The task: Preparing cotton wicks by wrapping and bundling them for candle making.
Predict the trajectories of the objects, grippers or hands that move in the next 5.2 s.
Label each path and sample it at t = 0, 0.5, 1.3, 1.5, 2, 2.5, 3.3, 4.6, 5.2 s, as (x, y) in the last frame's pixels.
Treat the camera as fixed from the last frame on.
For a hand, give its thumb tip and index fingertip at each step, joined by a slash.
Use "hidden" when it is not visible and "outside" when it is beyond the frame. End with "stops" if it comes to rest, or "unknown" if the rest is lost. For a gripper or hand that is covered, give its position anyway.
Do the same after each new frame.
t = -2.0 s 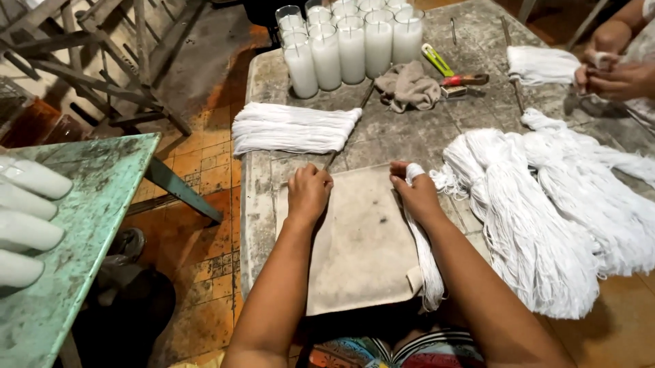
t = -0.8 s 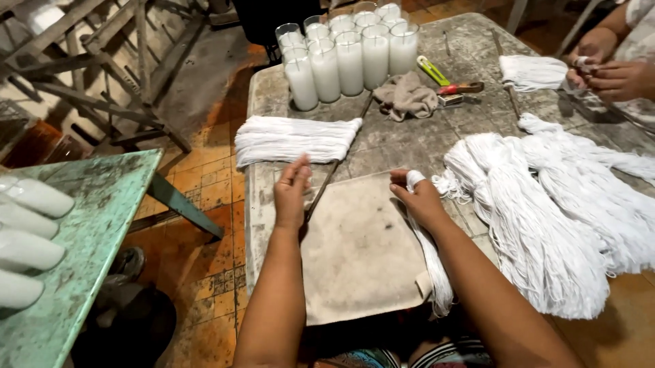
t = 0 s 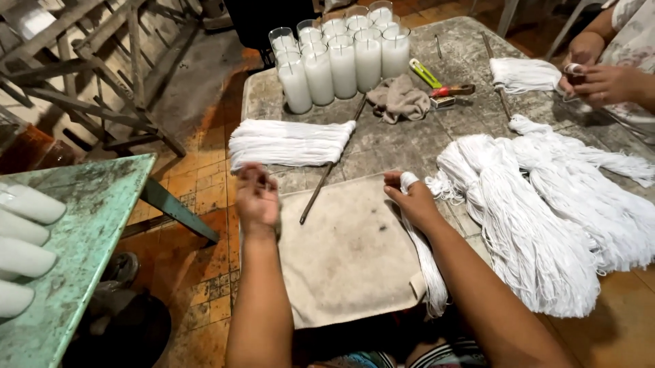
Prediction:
looped bundle of white cotton wicks: (424, 251) (424, 253) (420, 257) (420, 258) (420, 265) stops
left hand: (252, 172)/(245, 166) (296, 173)/(297, 170) (323, 192)/(320, 192) (334, 193)/(333, 192) (330, 188)/(327, 189) (339, 183)/(334, 184) (288, 173)/(288, 173) (334, 192)/(332, 192) (359, 236)/(353, 234)
right hand: (382, 191)/(382, 178) (386, 187)/(403, 160) (364, 246)/(367, 173) (363, 238)/(367, 171) (364, 213)/(371, 174) stops

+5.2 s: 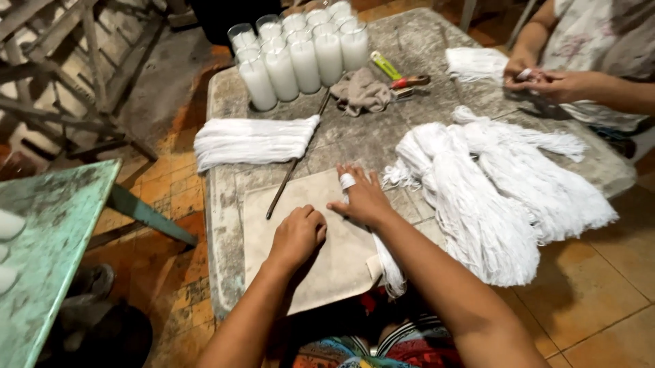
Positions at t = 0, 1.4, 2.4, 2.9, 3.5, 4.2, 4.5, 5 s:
looped bundle of white cotton wicks: (384, 252) (387, 239) (381, 237) (380, 241) (390, 240) (387, 251) (383, 261) (384, 264)
small tangle of white cotton strings: (397, 176) (346, 163) (340, 194) (337, 194) (362, 178) (367, 180) (369, 181) (373, 182)
single white cotton strand: hidden hidden hidden hidden (313, 161) (309, 170) (308, 174) (224, 175)
left hand: (326, 226)/(320, 225) (336, 150)/(339, 153) (316, 168)/(318, 163) (338, 175)/(338, 173) (258, 157)/(261, 160) (214, 166)/(221, 164) (238, 158)/(244, 155) (12, 157)/(24, 131)
right hand: (330, 206)/(338, 164) (380, 157)/(378, 149) (354, 166)/(353, 168) (331, 192)/(335, 172) (373, 160)/(376, 157) (369, 161)/(373, 153) (338, 179)/(347, 150) (329, 187)/(336, 156)

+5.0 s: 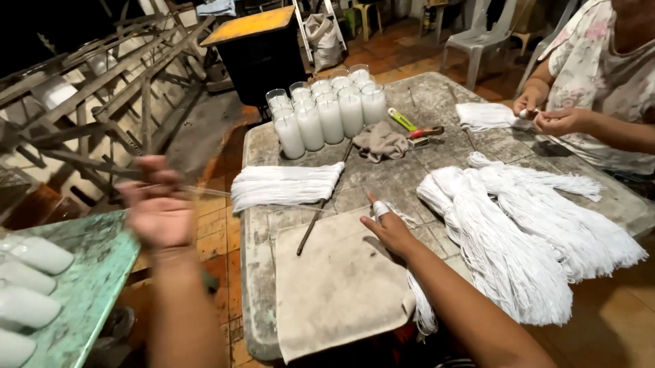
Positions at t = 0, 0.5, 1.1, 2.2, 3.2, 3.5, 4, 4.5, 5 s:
looped bundle of white cotton wicks: (418, 293) (422, 280) (399, 302) (434, 295) (434, 291) (435, 292) (440, 290) (433, 322) (422, 317)
small tangle of white cotton strings: (401, 216) (388, 220) stops
single white cotton strand: (276, 203) (206, 316) (252, 296) (371, 262) (359, 272) (360, 274) (357, 255) (270, 294) (288, 292)
left hand: (127, 184)/(137, 164) outside/(4, 207) (375, 222)/(374, 219) (313, 263)/(312, 269) (294, 264)/(291, 263) (290, 282)/(290, 279) (277, 281)/(273, 280) (322, 276)/(334, 259) (358, 280)/(360, 277)
right hand: (362, 219)/(368, 192) (402, 193)/(405, 183) (371, 282)/(368, 275) (433, 227)/(428, 227) (443, 229)/(436, 223) (443, 230)/(436, 224) (448, 231)/(443, 229) (357, 279)/(366, 275) (363, 275)/(365, 276)

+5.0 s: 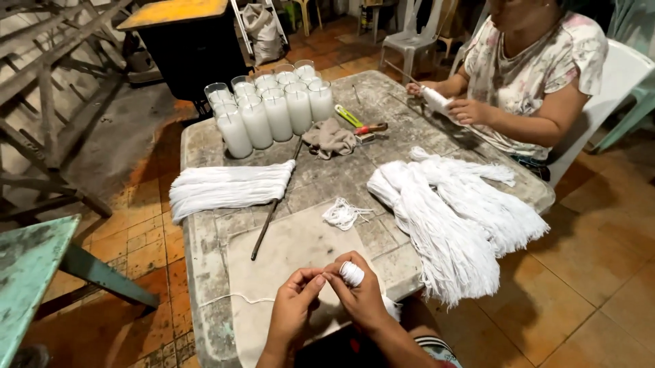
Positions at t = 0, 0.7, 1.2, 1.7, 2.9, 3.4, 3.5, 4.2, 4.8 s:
looped bundle of white cotton wicks: (387, 305) (344, 303) (352, 307) (350, 306) (399, 245) (406, 244) (406, 244) (400, 243) (394, 242)
small tangle of white cotton strings: (343, 214) (343, 214) (343, 214) (343, 214) (327, 215) (330, 214) (330, 214) (332, 218) (348, 211)
single white cotton strand: (251, 300) (261, 295) (265, 302) (267, 300) hidden hidden hidden hidden hidden
left hand: (322, 277)/(324, 274) (322, 263)/(322, 261) (327, 270)/(327, 270) (335, 273)/(335, 270) (320, 208)/(320, 211) (318, 208)/(317, 211) (316, 208)/(315, 211) (329, 203)/(329, 207) (323, 204)/(327, 206)
right hand: (328, 272)/(331, 272) (335, 265)/(334, 267) (341, 269)/(339, 266) (374, 254)/(369, 265) (331, 210)/(332, 209) (340, 206)/(339, 210) (341, 205)/(341, 210) (335, 209)/(335, 195) (326, 227)/(326, 198)

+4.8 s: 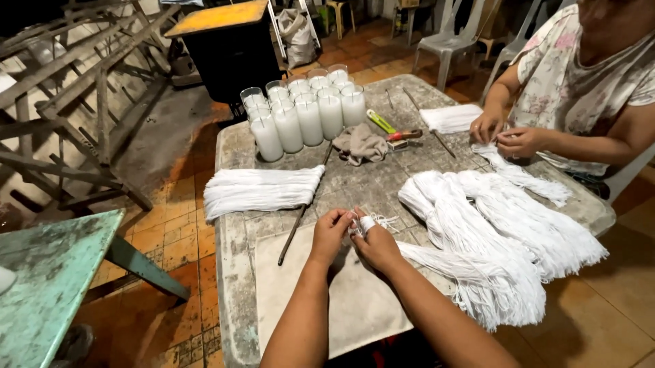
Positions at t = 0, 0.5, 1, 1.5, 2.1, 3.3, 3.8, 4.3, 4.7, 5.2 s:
looped bundle of white cotton wicks: (425, 258) (425, 260) (425, 258) (427, 259) (442, 289) (409, 284) (409, 286) (425, 286) (430, 304) (443, 303)
small tangle of white cotton strings: (377, 222) (379, 226) (380, 224) (354, 231) (368, 231) stops
single white cotton strand: hidden hidden (312, 213) (306, 244) (300, 279) (343, 268) (335, 281) (331, 253) (272, 316) (276, 320)
left hand: (351, 213)/(355, 215) (346, 211)/(349, 213) (272, 200)/(277, 201) outside (353, 232)/(352, 232) (277, 268)/(277, 271) (259, 285)/(259, 284) (243, 283)/(238, 284) (334, 274)/(342, 262) (367, 281)/(366, 274)
right hand: (353, 238)/(354, 207) (347, 241)/(351, 211) (349, 242)/(357, 210) (361, 224)/(364, 206) (354, 258)/(352, 254) (416, 227)/(414, 228) (398, 237)/(399, 242) (427, 232)/(420, 231) (351, 287)/(360, 277) (373, 278)/(369, 279)

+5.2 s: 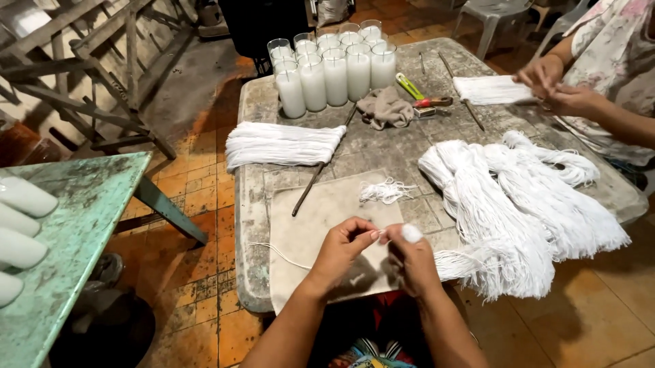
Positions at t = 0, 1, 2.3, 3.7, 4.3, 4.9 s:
looped bundle of white cotton wicks: (452, 264) (449, 274) (444, 199) (393, 250) (420, 246) (421, 248)
single white cotton strand: (290, 261) (311, 256) hidden hidden hidden hidden
single white cotton strand: hidden hidden hidden (301, 238) (359, 229) (357, 232)
left hand: (381, 235)/(380, 229) (380, 229)/(378, 227) (357, 182)/(354, 187) (360, 189)/(357, 186) (250, 224)/(249, 219) (288, 221)/(288, 220)
right hand: (386, 234)/(382, 235) (388, 230)/(388, 228) (432, 169)/(424, 156) (375, 216)/(371, 208) (433, 191)/(431, 191) (431, 194)/(429, 194)

